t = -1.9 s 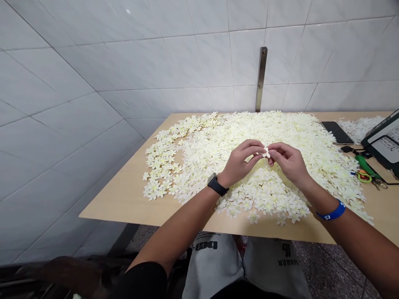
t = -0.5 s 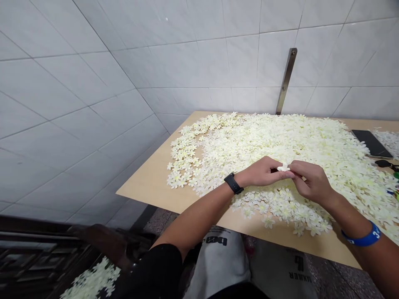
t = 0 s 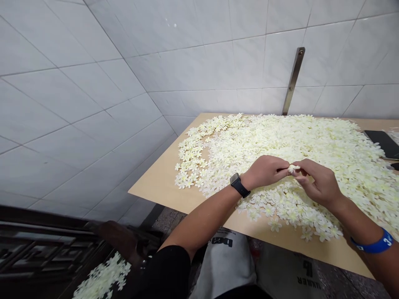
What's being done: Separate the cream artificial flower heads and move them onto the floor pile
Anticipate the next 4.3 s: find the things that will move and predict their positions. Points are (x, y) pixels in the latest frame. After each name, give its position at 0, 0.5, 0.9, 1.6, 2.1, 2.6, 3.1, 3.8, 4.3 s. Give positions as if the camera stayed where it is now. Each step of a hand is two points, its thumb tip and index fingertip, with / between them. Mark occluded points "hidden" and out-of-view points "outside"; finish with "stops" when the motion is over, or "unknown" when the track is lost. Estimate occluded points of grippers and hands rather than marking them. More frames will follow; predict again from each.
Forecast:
cream artificial flower head stack: (293, 169) (294, 164) (297, 163) (293, 165) (290, 165) (296, 158) (293, 164) (297, 159) (295, 164)
left hand: (290, 169)/(276, 176) (294, 171)/(292, 163) (294, 164)/(296, 164) (295, 161)/(289, 165) (289, 156)/(284, 162) (289, 157)/(290, 157) (290, 159)/(287, 163) (290, 157)/(288, 158) (294, 161)/(293, 162)
right hand: (294, 175)/(289, 170) (299, 168)/(295, 166) (299, 164)/(298, 161) (292, 171)/(295, 170) (292, 170)/(292, 170) (298, 164)/(297, 162) (292, 167)/(295, 168) (300, 163)/(301, 166) (291, 168)/(297, 169)

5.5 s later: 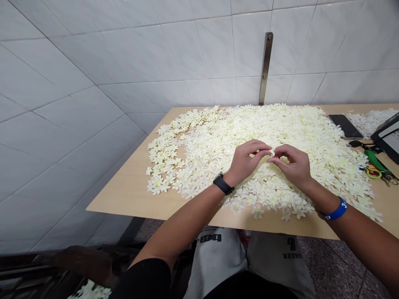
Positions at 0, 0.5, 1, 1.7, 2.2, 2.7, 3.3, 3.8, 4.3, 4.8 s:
left hand: (271, 151)/(271, 152) (270, 151)/(269, 155) (267, 149)/(265, 155) (261, 146)/(266, 146) (262, 145)/(260, 141) (254, 139)/(255, 140) (269, 151)/(271, 154) (260, 141)/(256, 150) (269, 150)/(271, 150) (268, 151)/(270, 152)
right hand: (267, 159)/(273, 158) (267, 161)/(272, 159) (270, 158)/(272, 159) (276, 152)/(277, 155) (276, 152)/(277, 154) (277, 151)/(278, 154) (267, 159)/(272, 158) (272, 154)/(274, 156) (268, 157)/(272, 156) (268, 157)/(270, 156)

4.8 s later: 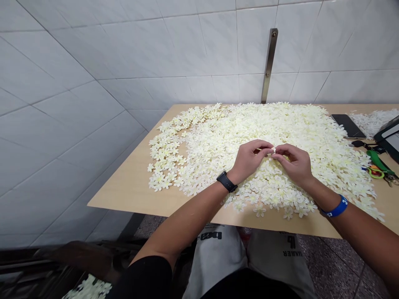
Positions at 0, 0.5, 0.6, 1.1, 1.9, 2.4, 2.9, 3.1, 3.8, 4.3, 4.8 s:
cream artificial flower head stack: (274, 150) (272, 151) (273, 151) (273, 152) (274, 149) (275, 150) (276, 149) (276, 150) (281, 146) (275, 147) (275, 147)
left hand: (271, 149)/(273, 150) (268, 149)/(272, 152) (269, 149)/(271, 152) (271, 149)/(271, 153) (279, 153)/(271, 150) (274, 150)/(273, 149) (273, 151)/(274, 152) (272, 150)/(270, 152) (259, 143)/(257, 144) (277, 151)/(274, 147) (280, 153)/(273, 146)
right hand: (271, 155)/(273, 155) (271, 155)/(273, 156) (271, 156)/(273, 156) (272, 156)/(274, 155) (273, 155)/(274, 152) (275, 153)/(275, 153) (276, 152)/(277, 152) (278, 151)/(280, 153) (282, 148)/(282, 149) (279, 151)/(276, 155) (280, 151)/(276, 155)

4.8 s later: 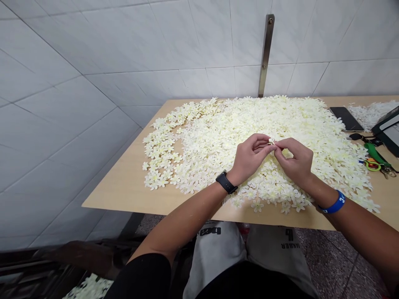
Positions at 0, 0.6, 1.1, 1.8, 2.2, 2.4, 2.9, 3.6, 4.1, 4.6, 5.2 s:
cream artificial flower head stack: (272, 142) (275, 143) (282, 138) (282, 138) (281, 137) (280, 138) (280, 137) (271, 146) (270, 147) (273, 144) (273, 145)
left hand: (278, 148)/(270, 141) (270, 146)/(267, 148) (262, 134)/(259, 134) (258, 130)/(258, 133) (259, 137)/(257, 134) (262, 136)/(256, 137) (257, 132)/(253, 137) (270, 145)/(269, 148) (270, 146)/(268, 149) (267, 137)/(260, 143) (270, 144)/(270, 147)
right hand: (277, 146)/(273, 150) (282, 143)/(278, 147) (286, 139)/(284, 143) (284, 141)/(283, 144) (283, 141)/(281, 144) (283, 141)/(281, 145) (283, 142)/(281, 143) (270, 151)/(271, 150) (269, 152)/(271, 151) (272, 149)/(272, 148) (273, 147)/(273, 148)

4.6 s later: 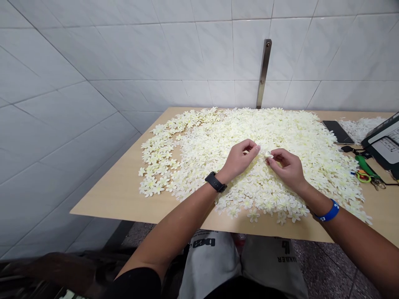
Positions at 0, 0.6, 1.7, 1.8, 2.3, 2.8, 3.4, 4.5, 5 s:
left hand: (263, 148)/(257, 153) (266, 154)/(267, 157) (268, 156)/(261, 158) (268, 155)/(261, 158) (270, 155)/(264, 157) (270, 155)/(264, 158) (270, 156)/(264, 158) (272, 159)/(267, 154) (266, 158)/(265, 155)

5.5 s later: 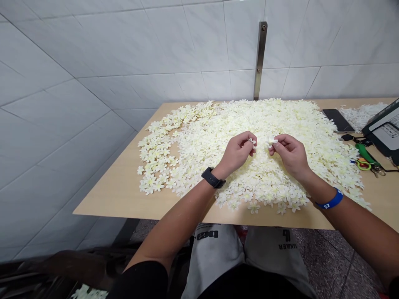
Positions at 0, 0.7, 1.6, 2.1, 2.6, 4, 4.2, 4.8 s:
cream artificial flower head stack: (272, 142) (269, 147) (266, 146) (270, 146) (271, 143) (265, 147) stops
left hand: (252, 145)/(255, 146) (271, 148)/(266, 148) (267, 144)/(262, 149) (265, 142)/(260, 146) (257, 139)/(251, 146) (269, 145)/(262, 151) stops
right hand: (272, 143)/(274, 143) (270, 145)/(271, 151) (268, 147)/(268, 147) (271, 145)/(273, 147) (273, 141)/(275, 145) (264, 150)/(267, 146) (265, 150)/(268, 149) (265, 151)/(266, 150)

